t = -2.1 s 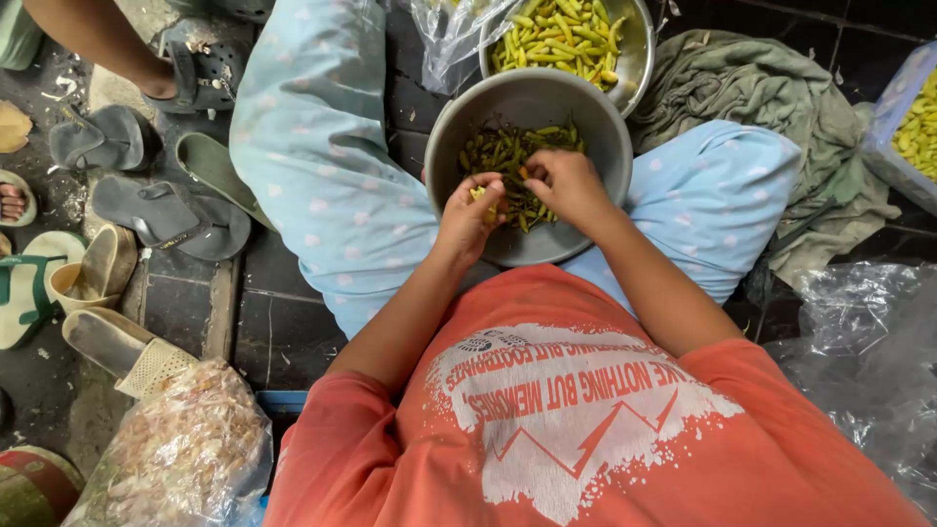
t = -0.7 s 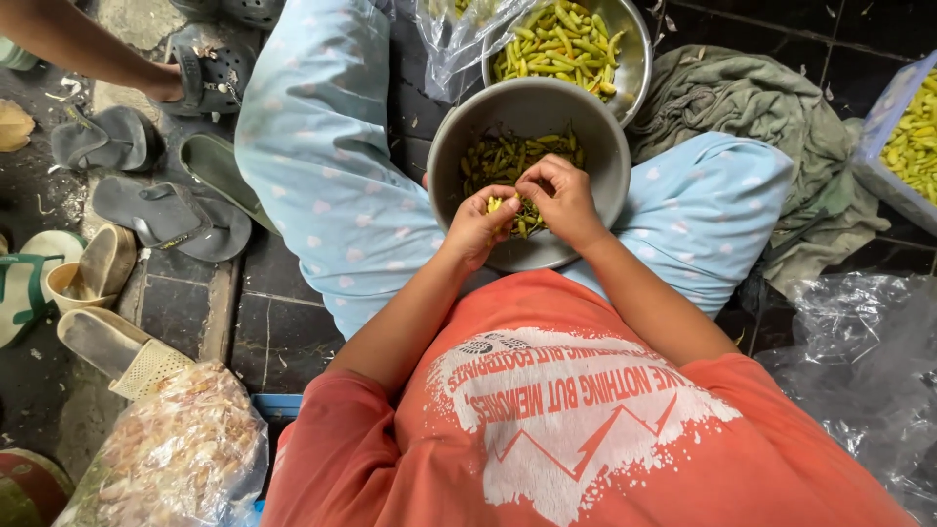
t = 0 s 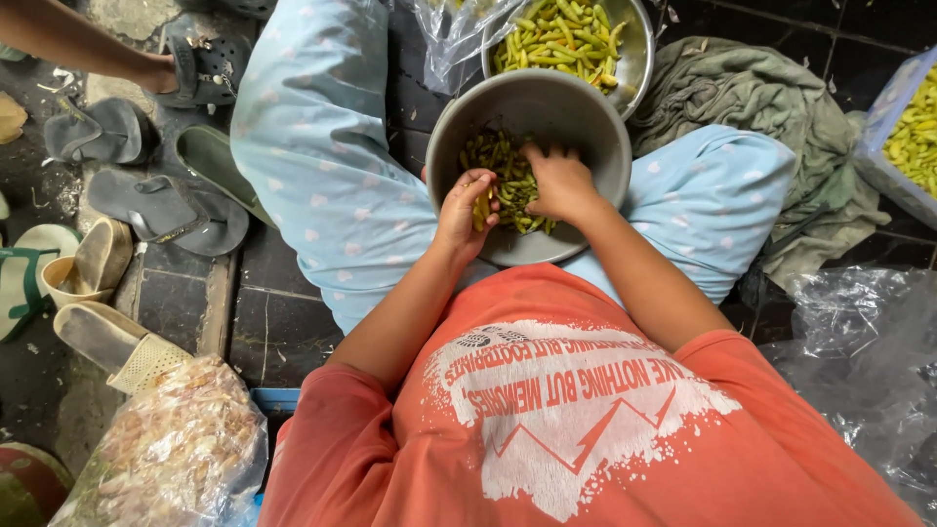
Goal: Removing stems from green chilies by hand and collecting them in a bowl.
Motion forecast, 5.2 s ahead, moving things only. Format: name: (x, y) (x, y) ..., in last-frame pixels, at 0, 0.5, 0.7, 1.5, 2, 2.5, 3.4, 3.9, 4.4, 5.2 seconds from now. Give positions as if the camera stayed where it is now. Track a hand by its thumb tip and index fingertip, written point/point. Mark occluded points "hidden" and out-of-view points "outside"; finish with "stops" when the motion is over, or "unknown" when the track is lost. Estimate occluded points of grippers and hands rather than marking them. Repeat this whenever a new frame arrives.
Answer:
handful of green chilies: (480, 208) (466, 195) (469, 198) (496, 195) (496, 200) (483, 198) (454, 202) (431, 198) (431, 195) (428, 219)
left hand: (488, 177)/(492, 175) (468, 165)/(472, 162) (469, 166)/(472, 160) (525, 196)/(517, 182) (525, 195)/(517, 193) (498, 180)/(503, 177) (457, 171)/(463, 162) (426, 165)/(432, 155) (441, 169)/(433, 135) (426, 185)/(428, 180)
right hand: (525, 210)/(529, 150) (538, 202)/(520, 173) (539, 190)/(531, 170) (525, 186)/(525, 169) (526, 185)/(525, 187) (532, 174)/(540, 163) (529, 175)/(515, 148) (495, 202)/(488, 192) (594, 160)/(621, 118) (585, 134)/(586, 135)

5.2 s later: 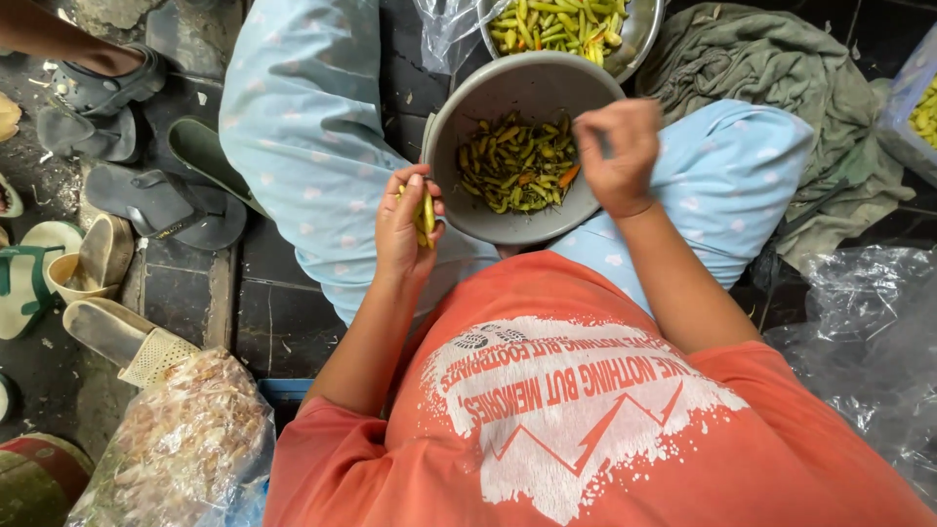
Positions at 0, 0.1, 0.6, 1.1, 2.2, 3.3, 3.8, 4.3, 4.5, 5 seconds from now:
handful of green chilies: (423, 212) (447, 220) (510, 178) (515, 197) (508, 194) (495, 183) (506, 193) (498, 179) (507, 191) (591, 110)
left hand: (420, 177)/(422, 173) (446, 183)/(453, 178) (539, 175)/(534, 163) (544, 212)/(544, 198) (537, 189)/(538, 184) (521, 174)/(520, 167) (517, 173)/(521, 173) (524, 177)/(525, 176) (535, 186)/(535, 185) (631, 123)/(638, 116)
right hand: (583, 120)/(584, 121) (537, 176)/(538, 168) (534, 155)/(546, 153) (548, 171)/(549, 177) (533, 168)/(533, 174) (526, 170)/(533, 170) (551, 150)/(549, 163) (527, 168)/(531, 165) (535, 169)/(535, 180) (546, 165)/(551, 159)

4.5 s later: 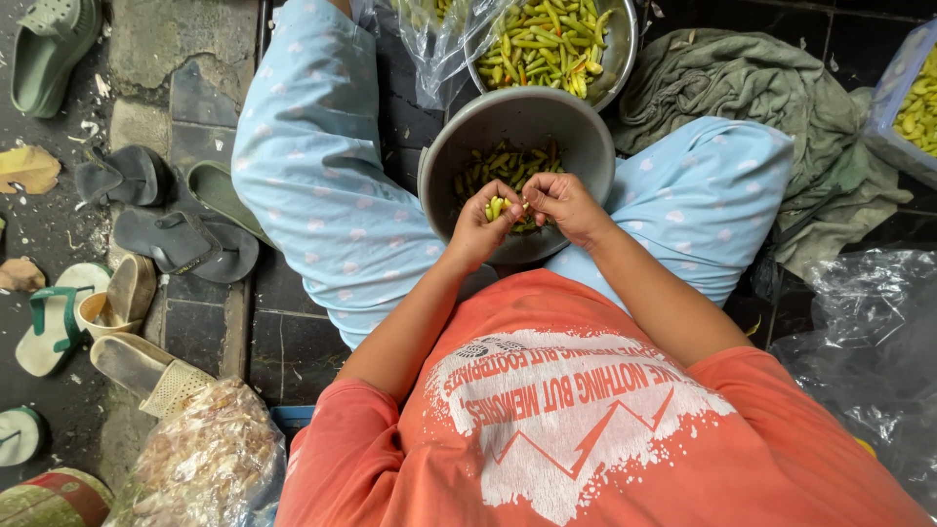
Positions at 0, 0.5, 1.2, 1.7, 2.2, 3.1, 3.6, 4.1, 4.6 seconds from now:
handful of green chilies: (496, 209) (562, 129) hidden hidden hidden hidden hidden hidden hidden
handful of green chilies: hidden hidden hidden hidden hidden (511, 187) (516, 186) (489, 175) (485, 194)
left hand: (522, 204)/(523, 202) (600, 139)/(607, 132) (642, 47)/(642, 33) (493, 129)/(499, 125) (489, 173)/(492, 166) (515, 190)/(516, 178) (513, 188)/(520, 187) (493, 184)/(488, 172) (509, 190)/(507, 185)
right hand: (522, 187)/(523, 198) (536, 183)/(540, 177) (530, 191)/(527, 177) (453, 199)/(439, 163) (521, 206)/(524, 193) (515, 178)/(519, 177) (526, 166)/(530, 173) (513, 181)/(505, 165) (503, 181)/(512, 188)

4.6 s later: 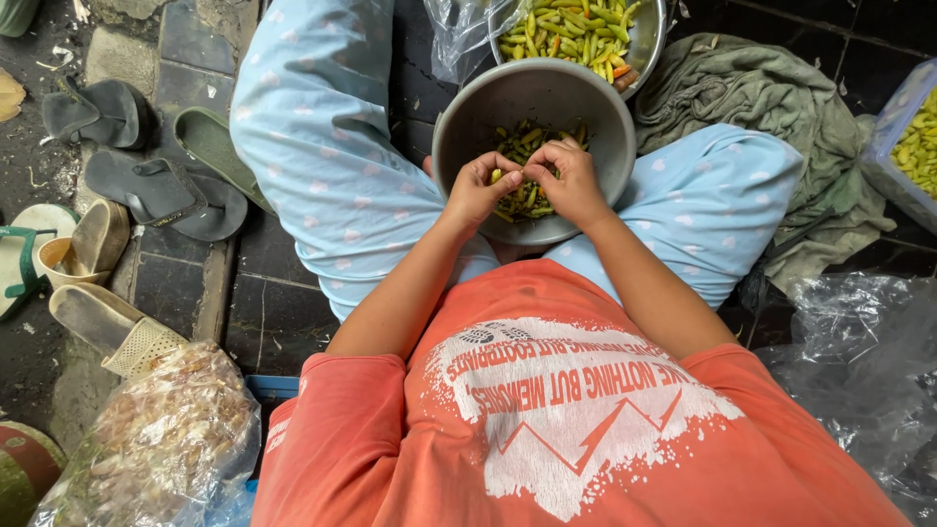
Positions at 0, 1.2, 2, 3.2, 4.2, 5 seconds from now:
handful of green chilies: (498, 176) (489, 150) (507, 171) (507, 181) (488, 169) (495, 167)
left hand: (524, 174)/(521, 169) (497, 149)/(503, 142) (533, 178)/(524, 158) (517, 160)/(521, 155) (488, 146)/(494, 149) (510, 158)/(509, 153)
right hand: (521, 163)/(529, 172) (522, 154)/(521, 163) (523, 160)/(528, 158) (523, 156)/(524, 145) (548, 172)/(533, 168) (535, 153)/(531, 150)

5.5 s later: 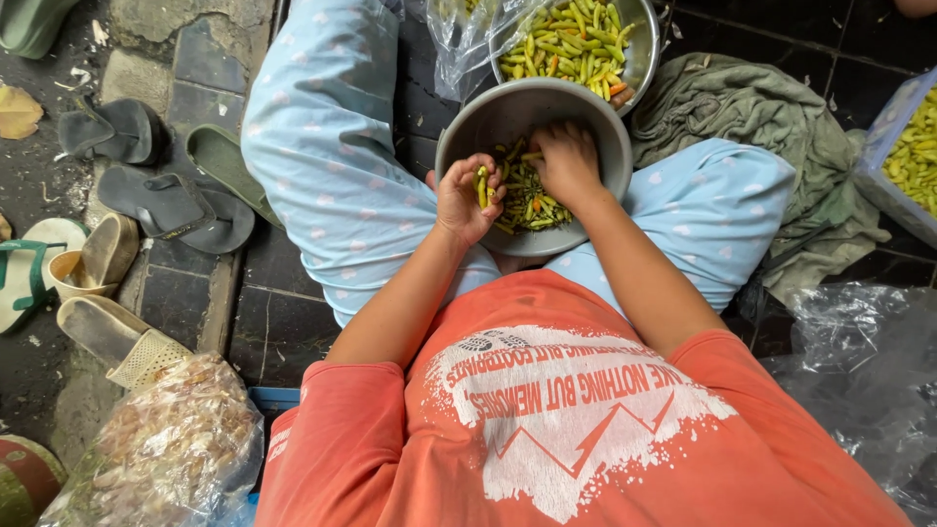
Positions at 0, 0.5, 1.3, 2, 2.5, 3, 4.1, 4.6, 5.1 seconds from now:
handful of green chilies: (483, 186) (491, 176) (505, 189) (491, 176) (581, 22) hidden hidden hidden hidden
left hand: (475, 162)/(489, 168) (506, 164)/(507, 164) (525, 179)/(521, 177) (507, 168)/(498, 167) (605, 11)/outside (604, 68)/(594, 39) (451, 134)/(451, 121) (516, 163)/(508, 153) (496, 156)/(501, 157)
right hand: (531, 163)/(536, 147) (508, 161)/(512, 156) (512, 156)/(511, 160) (517, 153)/(516, 161) (565, 138)/(560, 141) (610, 127)/(610, 111) (491, 172)/(502, 161) (512, 165)/(514, 158) (535, 187)/(541, 171)

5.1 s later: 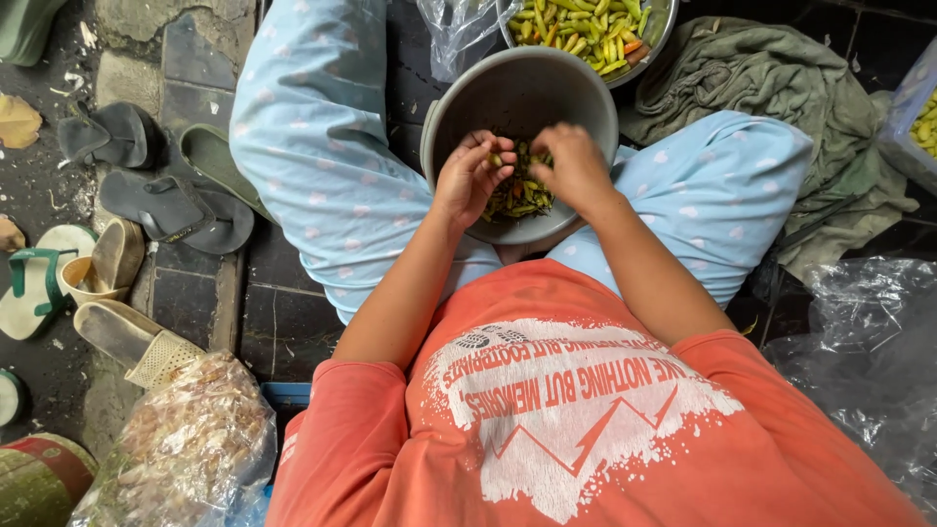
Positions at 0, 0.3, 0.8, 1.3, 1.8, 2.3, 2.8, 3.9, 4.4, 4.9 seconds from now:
left hand: (489, 141)/(494, 142) (511, 154)/(509, 146) (500, 145)/(504, 144) (515, 153)/(509, 148) (511, 154)/(508, 142) (507, 153)/(508, 147) (502, 140)/(509, 142) (514, 154)/(516, 151) (496, 146)/(495, 144) (506, 149)/(505, 144)
right hand: (532, 171)/(538, 154) (531, 165)/(533, 158) (536, 150)/(530, 138) (520, 162)/(514, 135) (514, 154)/(520, 150) (515, 148)/(521, 150) (537, 184)/(543, 163) (540, 136)/(537, 133) (524, 146)/(524, 131) (521, 137)/(523, 137)

